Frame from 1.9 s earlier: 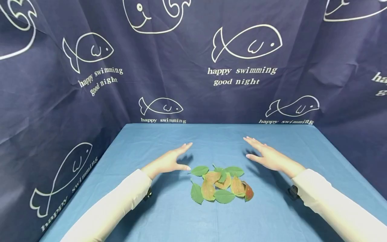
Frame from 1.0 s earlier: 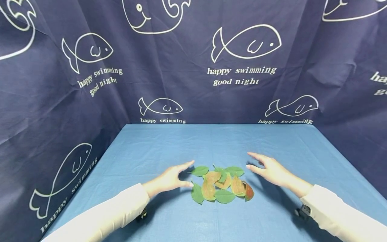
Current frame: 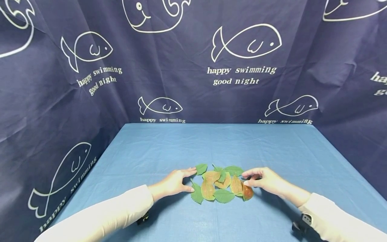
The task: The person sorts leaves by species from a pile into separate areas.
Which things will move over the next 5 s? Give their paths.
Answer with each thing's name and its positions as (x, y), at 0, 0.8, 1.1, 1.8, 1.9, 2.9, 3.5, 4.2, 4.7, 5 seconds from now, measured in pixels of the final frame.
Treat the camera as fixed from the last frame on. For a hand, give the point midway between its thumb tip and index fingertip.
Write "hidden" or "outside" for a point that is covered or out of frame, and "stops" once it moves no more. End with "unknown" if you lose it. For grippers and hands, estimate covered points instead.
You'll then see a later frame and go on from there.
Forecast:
reddish-brown leaf: (247, 192) (245, 195) (242, 195) (242, 185) (242, 184) (244, 164) (247, 155) (249, 144) (248, 140) (250, 137)
right hand: (247, 181) (246, 186) (248, 188) (251, 179) (252, 177) (256, 161) (259, 153) (260, 143) (258, 138) (259, 136)

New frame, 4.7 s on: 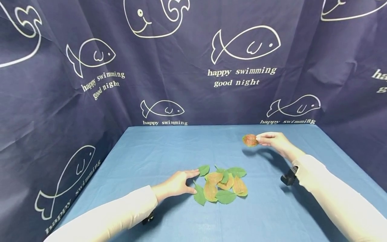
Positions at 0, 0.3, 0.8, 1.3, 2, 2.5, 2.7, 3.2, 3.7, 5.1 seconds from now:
reddish-brown leaf: (250, 141) (252, 138) (256, 136) (259, 134) stops
right hand: (260, 139) (261, 136) (264, 135) (268, 133) (268, 134) (268, 134) (270, 134) (272, 133) (271, 129) (259, 132)

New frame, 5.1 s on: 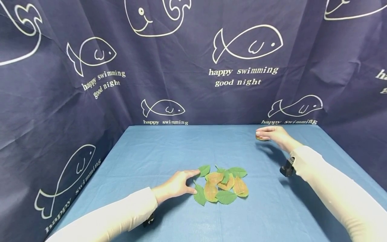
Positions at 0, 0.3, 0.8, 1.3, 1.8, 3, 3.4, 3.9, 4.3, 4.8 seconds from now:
right hand: (260, 132) (258, 132) (255, 134) (253, 136) (248, 140) (246, 154) (245, 159) (244, 165) (244, 173) (244, 176)

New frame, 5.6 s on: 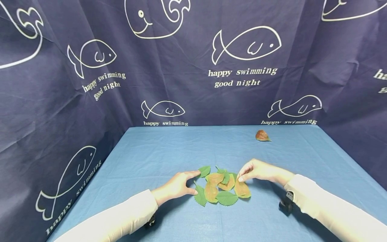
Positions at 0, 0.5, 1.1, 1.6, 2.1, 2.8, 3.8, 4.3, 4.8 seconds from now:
yellow-orange leaf: (242, 189) (243, 183) (245, 178) (244, 176) (246, 169) (252, 159) (260, 153) (265, 146) (270, 142)
right hand: (243, 181) (243, 176) (245, 172) (246, 169) (250, 164) (258, 153) (267, 148) (273, 142) (279, 138)

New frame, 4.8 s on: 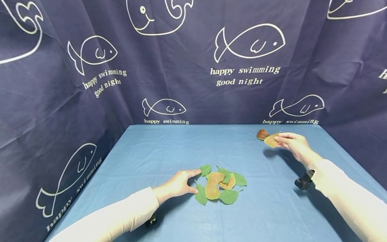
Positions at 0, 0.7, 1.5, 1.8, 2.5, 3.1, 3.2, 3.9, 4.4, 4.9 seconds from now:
yellow-orange leaf: (272, 141) (276, 142) (282, 143) stops
right hand: (281, 138) (284, 139) (289, 140) (287, 142) (294, 138) (285, 133) (283, 132) (271, 132) (263, 135) (254, 143)

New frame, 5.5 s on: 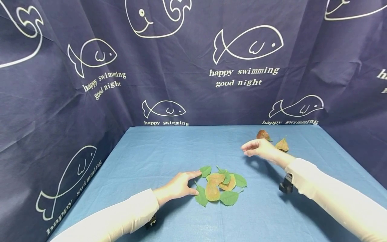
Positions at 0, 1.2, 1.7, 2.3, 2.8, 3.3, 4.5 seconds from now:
yellow-orange leaf: (229, 185) (229, 185) (229, 184) (229, 180) (231, 175) (231, 169) (244, 157)
right hand: (247, 151) (235, 173) (233, 176) (234, 172) (235, 167) (236, 161) (250, 148)

